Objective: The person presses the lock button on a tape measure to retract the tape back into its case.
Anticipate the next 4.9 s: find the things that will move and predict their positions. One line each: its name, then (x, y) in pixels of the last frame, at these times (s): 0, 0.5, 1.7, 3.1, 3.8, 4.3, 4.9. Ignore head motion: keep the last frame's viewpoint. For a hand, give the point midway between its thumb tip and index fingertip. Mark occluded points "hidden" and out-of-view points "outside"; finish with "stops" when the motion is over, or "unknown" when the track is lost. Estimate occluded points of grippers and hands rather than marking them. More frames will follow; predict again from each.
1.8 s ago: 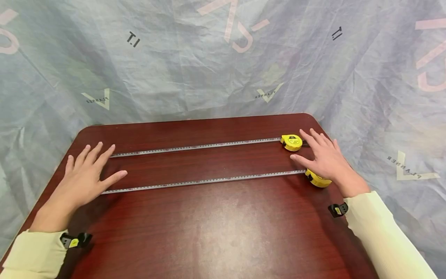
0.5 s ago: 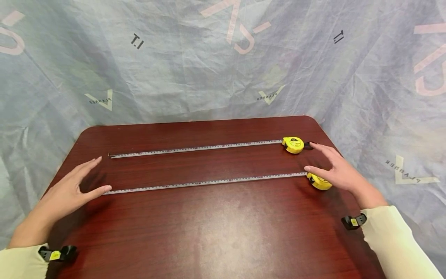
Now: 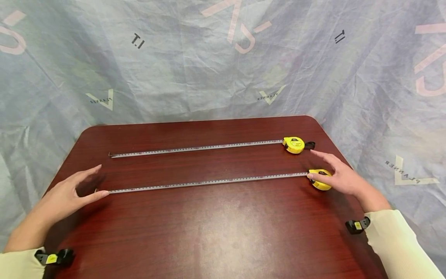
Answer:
yellow tape measure: (320, 180) (320, 180) (322, 179) (330, 166) (336, 154) stops
left hand: (103, 179) (105, 183) (104, 191) (93, 177) (90, 167) (86, 166) (84, 165)
right hand: (313, 164) (311, 170) (312, 177) (319, 166) (325, 157) (326, 158) (329, 163)

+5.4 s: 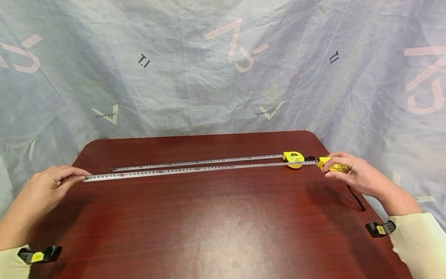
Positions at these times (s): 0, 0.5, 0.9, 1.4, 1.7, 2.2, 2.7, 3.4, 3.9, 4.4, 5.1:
yellow tape measure: (334, 165) (329, 168) (326, 169) (320, 170) (316, 169) (313, 169) (310, 169) (303, 169) (298, 169) (293, 168) (284, 168)
left hand: (85, 177) (88, 177) (90, 179) (95, 179) (98, 178) (99, 178) (102, 177) (108, 177) (116, 176) (127, 174) (139, 174)
right hand: (327, 176) (321, 168) (318, 169) (312, 171) (309, 170) (306, 170) (304, 169) (298, 170) (293, 170) (288, 170) (279, 169)

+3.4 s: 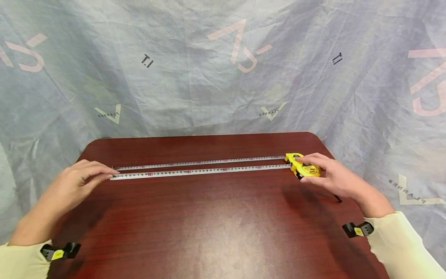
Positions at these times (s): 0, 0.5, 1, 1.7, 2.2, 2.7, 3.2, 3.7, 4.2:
yellow tape measure: (306, 170) (301, 170) (296, 170) (287, 169) (282, 168) (278, 169) (274, 169) (269, 169) (264, 170)
left hand: (111, 176) (119, 175) (129, 174) (141, 174) (154, 175) (165, 174) (177, 174) (187, 172) (196, 172)
right hand: (300, 171) (295, 171) (291, 171) (281, 170) (276, 170) (272, 171) (267, 172) (262, 171) (255, 171)

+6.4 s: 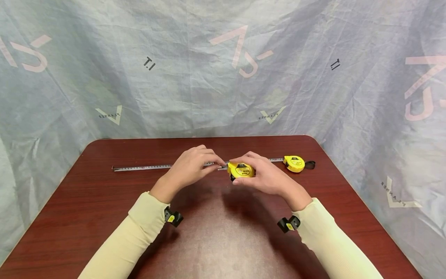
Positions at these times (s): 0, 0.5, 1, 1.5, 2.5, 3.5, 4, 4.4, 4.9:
yellow tape measure: (241, 171) (242, 171) (244, 172) (258, 175) (294, 198) (303, 206) stops
left hand: (222, 169) (224, 169) (223, 171) (204, 172) (141, 181) (125, 185) (121, 175) (124, 163) (126, 161)
right hand: (232, 174) (232, 174) (235, 174) (249, 177) (286, 198) (298, 207) (299, 185) (295, 160) (295, 154)

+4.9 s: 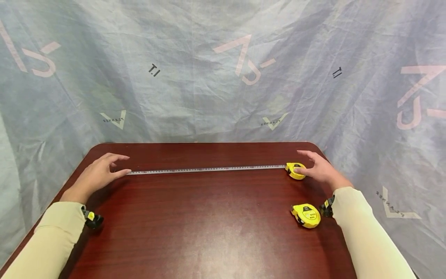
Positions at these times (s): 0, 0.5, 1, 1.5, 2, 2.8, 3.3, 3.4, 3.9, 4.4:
yellow tape measure: (295, 170) (295, 170) (294, 170) (295, 169) (298, 170) (311, 172) (315, 174) (317, 174) (322, 175) (323, 175)
left hand: (129, 165) (129, 169) (124, 169) (121, 171) (117, 169) (105, 166) (98, 166) (98, 167) (93, 167) (90, 166)
right hand: (297, 161) (294, 165) (291, 166) (291, 168) (293, 169) (306, 171) (310, 176) (311, 175) (316, 175) (319, 178)

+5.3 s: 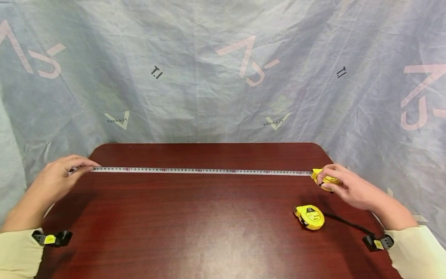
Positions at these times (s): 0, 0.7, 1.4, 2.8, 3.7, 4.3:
yellow tape measure: (326, 179) (325, 176) (319, 173) (308, 173) (299, 172) (293, 174)
left hand: (94, 168) (97, 170) (104, 170) (127, 173) (146, 171) (158, 173)
right hand: (322, 187) (320, 183) (314, 172) (303, 172) (295, 172) (287, 174)

